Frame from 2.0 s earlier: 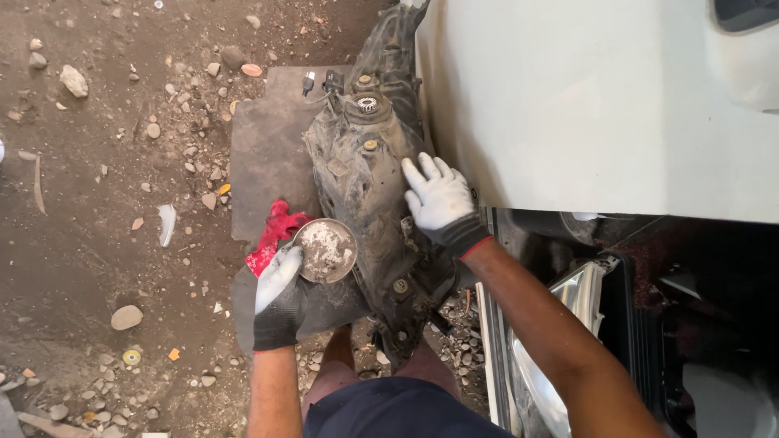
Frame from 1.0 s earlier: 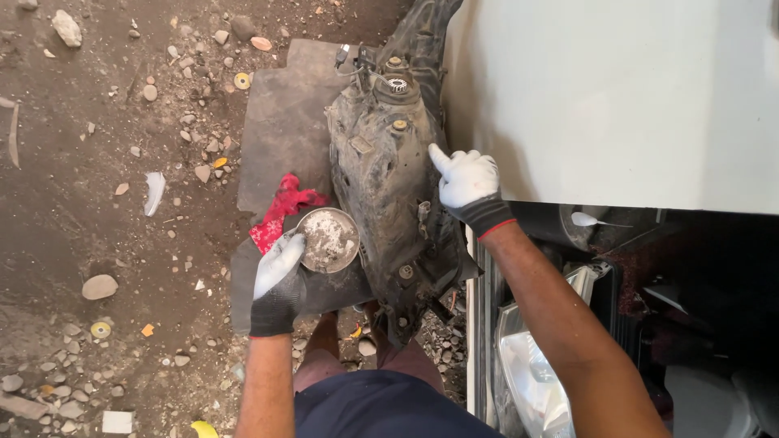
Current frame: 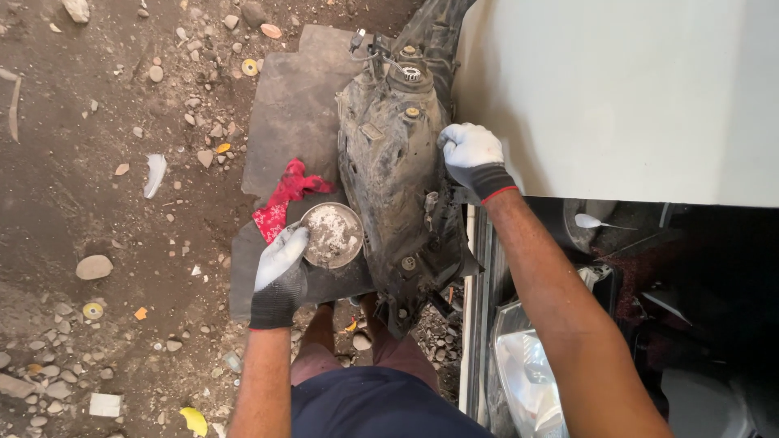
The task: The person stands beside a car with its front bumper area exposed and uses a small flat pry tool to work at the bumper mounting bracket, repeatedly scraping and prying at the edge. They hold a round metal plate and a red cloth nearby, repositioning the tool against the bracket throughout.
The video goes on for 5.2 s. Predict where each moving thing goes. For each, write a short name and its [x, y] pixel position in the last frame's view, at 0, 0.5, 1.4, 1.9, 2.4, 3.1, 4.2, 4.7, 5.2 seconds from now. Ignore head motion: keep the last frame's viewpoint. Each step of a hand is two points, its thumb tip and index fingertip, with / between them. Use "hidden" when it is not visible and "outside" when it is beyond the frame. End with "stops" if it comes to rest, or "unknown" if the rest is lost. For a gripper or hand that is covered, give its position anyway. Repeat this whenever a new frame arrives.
round metal dish of powder: [331, 235] [332, 238] [334, 248] [377, 264] [385, 269] [368, 266] [379, 287] [352, 286] [336, 310]
left hand: [300, 234]/[306, 225] [300, 237]/[307, 225] [309, 245]/[316, 231] [358, 254]/[368, 243] [371, 257]/[380, 247] [355, 256]/[366, 250] [362, 280]/[372, 268] [333, 280]/[343, 267] [313, 310]/[324, 298]
right hand: [450, 144]/[441, 144] [446, 206]/[444, 170] [449, 290]/[453, 267] [436, 292]/[439, 269] [470, 325]/[464, 308] [456, 350]/[453, 339] [504, 286]/[502, 279] [420, 374]/[416, 364] [453, 329]/[454, 319]

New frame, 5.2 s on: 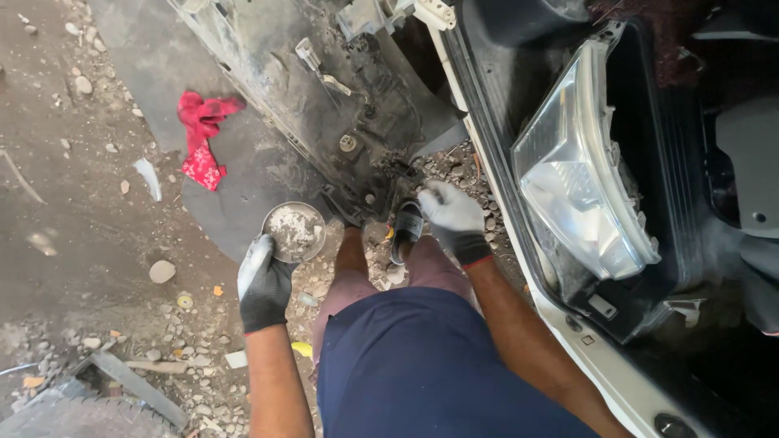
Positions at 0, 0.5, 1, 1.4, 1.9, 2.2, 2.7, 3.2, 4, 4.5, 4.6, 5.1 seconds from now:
round metal dish of powder: [295, 231] [285, 224] [292, 174] [271, 168] stops
small white glue bottle with thin nozzle: outside outside outside outside outside [431, 60] outside outside outside outside outside outside
left hand: [262, 240]/[272, 226] [257, 235]/[262, 221] [267, 169]/[271, 164] [254, 172]/[240, 170] [267, 208]/[261, 208] [297, 232]/[299, 230] [323, 260]/[332, 265] [321, 270]/[329, 271] stops
right hand: [418, 197]/[427, 186] [385, 246]/[387, 242] [487, 159]/[494, 148] [550, 15]/outside outside [459, 80]/[468, 73] [267, 15]/[301, 20] outside outside outside outside outside

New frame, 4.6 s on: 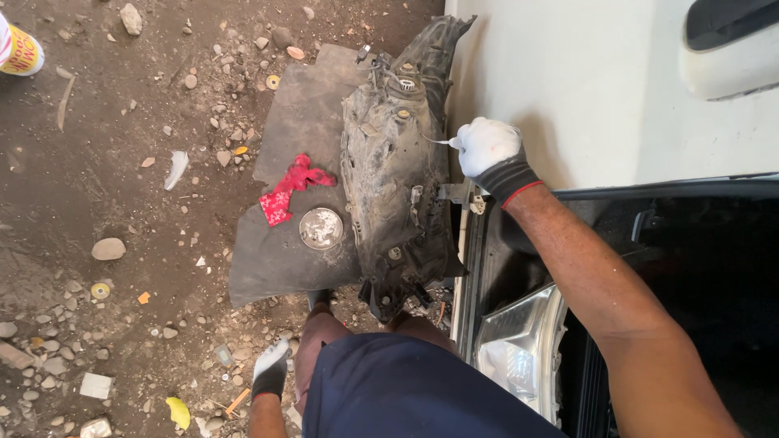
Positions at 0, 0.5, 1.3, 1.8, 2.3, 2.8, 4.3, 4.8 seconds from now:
small white glue bottle with thin nozzle: [455, 142] [454, 144] [456, 146] [455, 149] [457, 154] [455, 154] [458, 170] [457, 174]
right hand: [463, 147]/[464, 148] [464, 149]/[465, 153] [462, 146]/[468, 150] [460, 149]/[468, 155] [461, 154]/[469, 159] [460, 155]/[470, 161] [463, 171]/[470, 176] [461, 175]/[469, 181]

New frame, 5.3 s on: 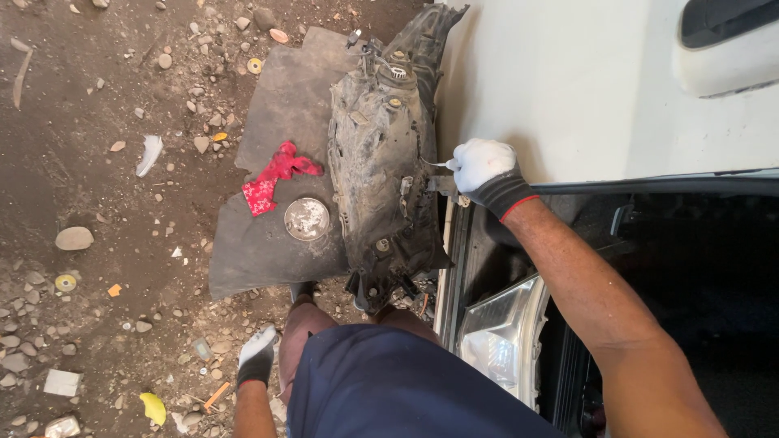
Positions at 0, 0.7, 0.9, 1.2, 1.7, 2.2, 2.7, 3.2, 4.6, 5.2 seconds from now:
small white glue bottle with thin nozzle: [452, 164] [453, 174] [453, 175] [452, 177] [451, 178] [453, 180] [452, 184] [451, 187] [510, 229] [564, 212]
left hand: [273, 323]/[278, 327] [272, 322]/[277, 329] [272, 320]/[277, 325] [274, 320]/[281, 326] [273, 320]/[276, 328] [273, 321]/[277, 329] [273, 321]/[276, 329] [272, 318]/[277, 322] [258, 300]/[257, 306] [274, 328]/[272, 332]
right hand: [455, 165]/[461, 170] [453, 175]/[463, 178] [455, 182]/[464, 182] [457, 179]/[464, 181] [453, 179]/[461, 182] [454, 181]/[462, 186] [453, 183]/[463, 187] [451, 185]/[464, 190] [491, 237]/[492, 228] [544, 213]/[546, 210]

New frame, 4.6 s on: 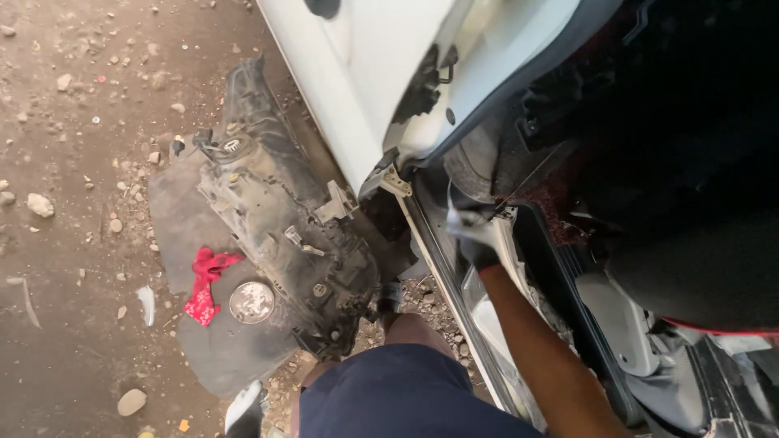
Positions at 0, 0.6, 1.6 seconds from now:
small white glue bottle with thin nozzle: [454, 219] [509, 174] [504, 178]
left hand: [259, 377]/[265, 380] [279, 398]/[283, 400] [276, 367]/[277, 368]
right hand: [450, 230]/[449, 220] [500, 179]/[501, 174] [419, 300]/[420, 297]

